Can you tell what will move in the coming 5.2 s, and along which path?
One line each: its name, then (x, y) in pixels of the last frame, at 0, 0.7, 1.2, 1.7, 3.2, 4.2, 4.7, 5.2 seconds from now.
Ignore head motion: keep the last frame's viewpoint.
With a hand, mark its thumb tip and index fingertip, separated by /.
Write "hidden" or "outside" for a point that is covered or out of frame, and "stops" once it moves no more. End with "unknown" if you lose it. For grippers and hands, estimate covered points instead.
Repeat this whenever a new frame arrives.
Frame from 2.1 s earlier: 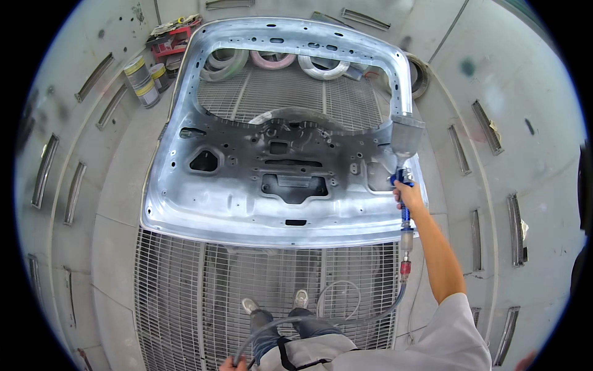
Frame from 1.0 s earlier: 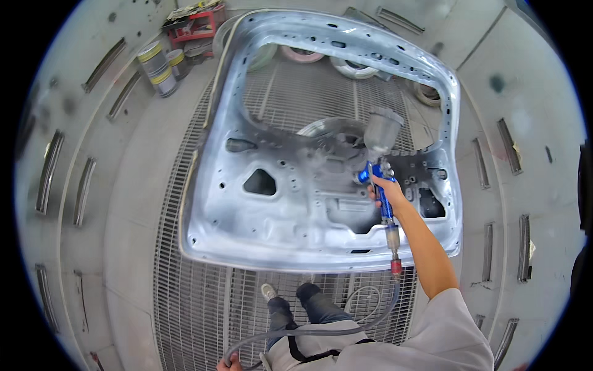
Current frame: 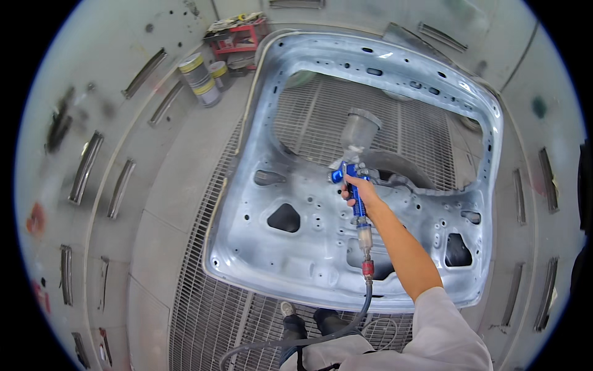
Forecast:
blue spray gun with grey cup: (350, 173) (396, 173) (488, 199) (479, 232) (251, 177) (246, 63) (226, 97) (202, 168)
grey air hose: (301, 342) (336, 329) (391, 329) (372, 357) (156, 218) (199, 91) (200, 91) (192, 117)
left hand: outside outside (292, 356)/(287, 354) (262, 341)/(259, 341) (89, 185)/(90, 187) (180, 63)/(180, 68) (194, 59)/(194, 62) (192, 78)/(194, 78)
right hand: (348, 174)/(346, 182) (392, 177)/(392, 182) (485, 205)/(487, 201) (474, 245)/(472, 244) (245, 180)/(247, 177) (239, 66)/(242, 69) (220, 96)/(224, 97) (200, 163)/(201, 162)

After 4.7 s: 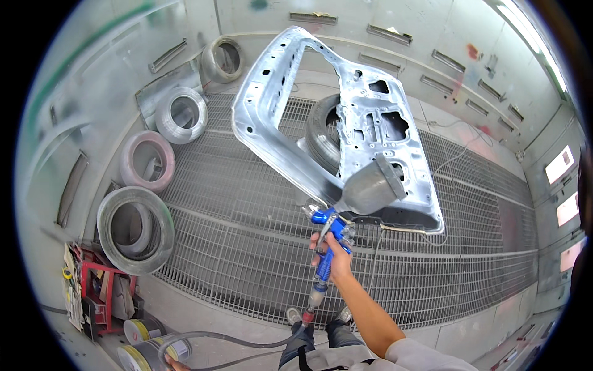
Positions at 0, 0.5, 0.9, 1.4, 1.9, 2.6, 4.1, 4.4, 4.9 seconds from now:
blue spray gun with grey cup: (333, 222) (394, 249) (448, 250) (450, 242) (353, 168) (431, 199) (410, 235) (390, 235) (332, 232)
grey air hose: (232, 340) (285, 338) (348, 325) (329, 315) (259, 332) (352, 328) (405, 341) (388, 345) (329, 351)
left hand: (171, 359)/(175, 360) (215, 355)/(212, 353) (276, 336)/(269, 348) (248, 334)/(244, 339) (196, 363)/(195, 362) (261, 350)/(257, 349) (421, 307)/(412, 299) (404, 308)/(394, 300) (353, 328)/(343, 305)
right hand: (330, 234)/(322, 234) (389, 255)/(384, 260) (443, 256)/(438, 260) (444, 244)/(439, 249) (351, 175)/(344, 181) (430, 201)/(427, 205) (429, 258)/(436, 249) (412, 260)/(420, 259) (321, 265)/(309, 244)

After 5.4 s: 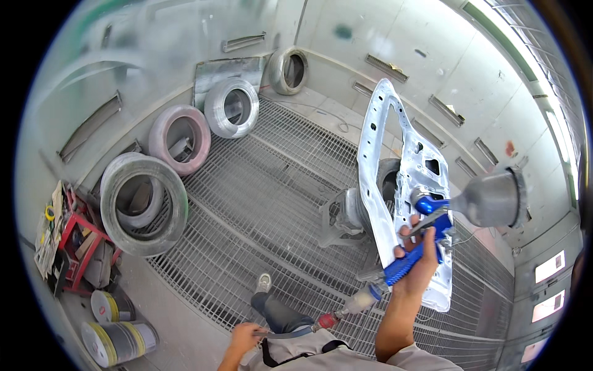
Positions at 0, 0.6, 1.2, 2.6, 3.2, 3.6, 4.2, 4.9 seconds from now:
blue spray gun with grey cup: (439, 213) (444, 113) (394, 86) (367, 76) (339, 134) (358, 136) (385, 86) (395, 74)
grey air hose: (287, 335) (257, 307) (231, 196) (252, 123) (229, 160) (227, 161) (246, 131) (265, 121)
left hand: (261, 336)/(257, 333) (186, 269)/(184, 272) (209, 144)/(201, 149) (269, 97)/(264, 98) (257, 115)/(259, 117) (263, 113)/(266, 118) (282, 104)/(282, 108) (287, 98)/(283, 99)
right hand: (434, 230)/(424, 219) (450, 120)/(436, 117) (394, 83)/(390, 91) (366, 74)/(364, 80) (342, 132)/(336, 144) (356, 130)/(350, 148) (385, 84)/(380, 91) (397, 73)/(392, 76)

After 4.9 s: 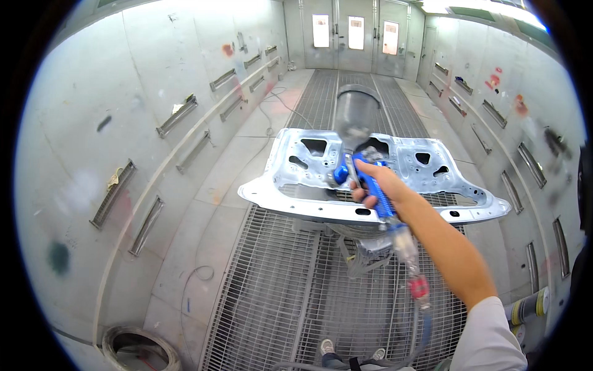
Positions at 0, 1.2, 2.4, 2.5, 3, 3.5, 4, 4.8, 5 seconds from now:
blue spray gun with grey cup: (358, 165) (529, 187) (518, 175) (515, 175) (512, 198) (482, 189) (466, 165) (462, 147) (474, 158)
grey air hose: (380, 367) (474, 325) (515, 257) (507, 262) (488, 302) (493, 255) (486, 209) (488, 219) (496, 238)
left hand: outside (408, 342)/(405, 342) (501, 296)/(506, 295) (502, 303)/(506, 301) (509, 312)/(505, 316) (515, 275)/(514, 277) (505, 225)/(511, 226) (509, 240)/(513, 237) (518, 257)/(520, 254)
right hand: (357, 160)/(350, 175) (531, 190)/(524, 193) (519, 171)/(518, 182) (517, 173)/(516, 182) (517, 201)/(512, 205) (485, 192)/(483, 195) (469, 166)/(463, 167) (464, 150)/(463, 153) (477, 160)/(476, 165)

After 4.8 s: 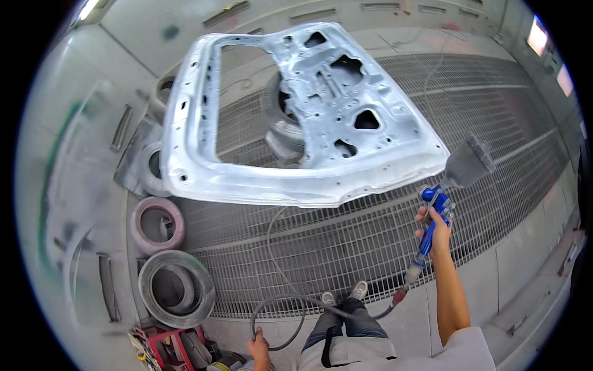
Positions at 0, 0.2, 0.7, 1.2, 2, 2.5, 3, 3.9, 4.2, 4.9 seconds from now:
blue spray gun with grey cup: (438, 201) (366, 201) (262, 174) (322, 197) (353, 211) (342, 212) (439, 186) (425, 182) (483, 162) (474, 137)
grey air hose: (320, 303) (293, 322) (281, 322) (288, 318) (302, 322) (305, 315) (353, 307) (351, 301) (405, 282) (455, 257)
left hand: (258, 328)/(262, 341) (239, 345)/(243, 353) (237, 350)/(242, 355) (237, 338)/(240, 347) (243, 337)/(248, 345) (258, 345)/(259, 341) (294, 342)/(294, 345) (296, 335)/(297, 335) (364, 326)/(356, 329) (445, 303)/(448, 313)
right hand: (431, 208)/(426, 207) (365, 211)/(355, 213) (263, 183)/(263, 191) (317, 207)/(310, 209) (351, 218)/(346, 227) (342, 225)/(339, 229) (433, 195)/(430, 206) (422, 191)/(417, 194) (477, 170)/(473, 172) (475, 143)/(472, 145)

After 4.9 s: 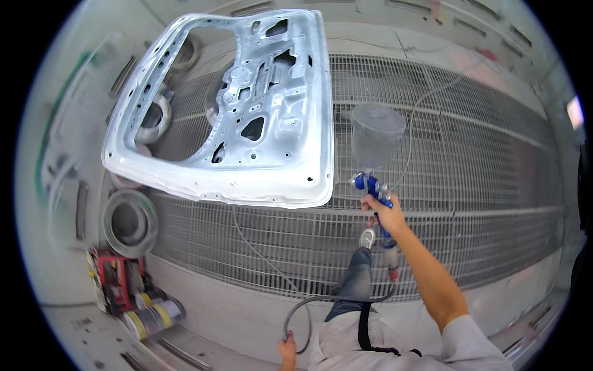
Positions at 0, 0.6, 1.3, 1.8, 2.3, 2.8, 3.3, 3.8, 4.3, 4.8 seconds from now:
blue spray gun with grey cup: (373, 187) (403, 111) (372, 194) (367, 134) (360, 72) (349, 31) (340, 5) (339, 14) (342, 47) (342, 107)
grey air hose: (329, 298) (397, 233) (448, 279) (435, 234) (431, 165) (411, 99) (387, 55) (392, 74) (414, 123) (436, 185)
left hand: (288, 332)/(290, 344) (364, 281)/(365, 289) (485, 276)/(488, 269) (473, 272)/(472, 269) (467, 202)/(470, 202) (441, 128)/(442, 136) (423, 72)/(425, 80) (421, 94)/(420, 100) (452, 151)/(451, 155) (485, 204)/(483, 207)
right hand: (367, 197)/(365, 196) (407, 121)/(402, 124) (378, 203)/(374, 205) (373, 143)/(376, 147) (365, 77)/(368, 80) (352, 35)/(355, 37) (342, 9)/(342, 9) (342, 18)/(343, 20) (348, 51)/(349, 53) (353, 113)/(355, 114)

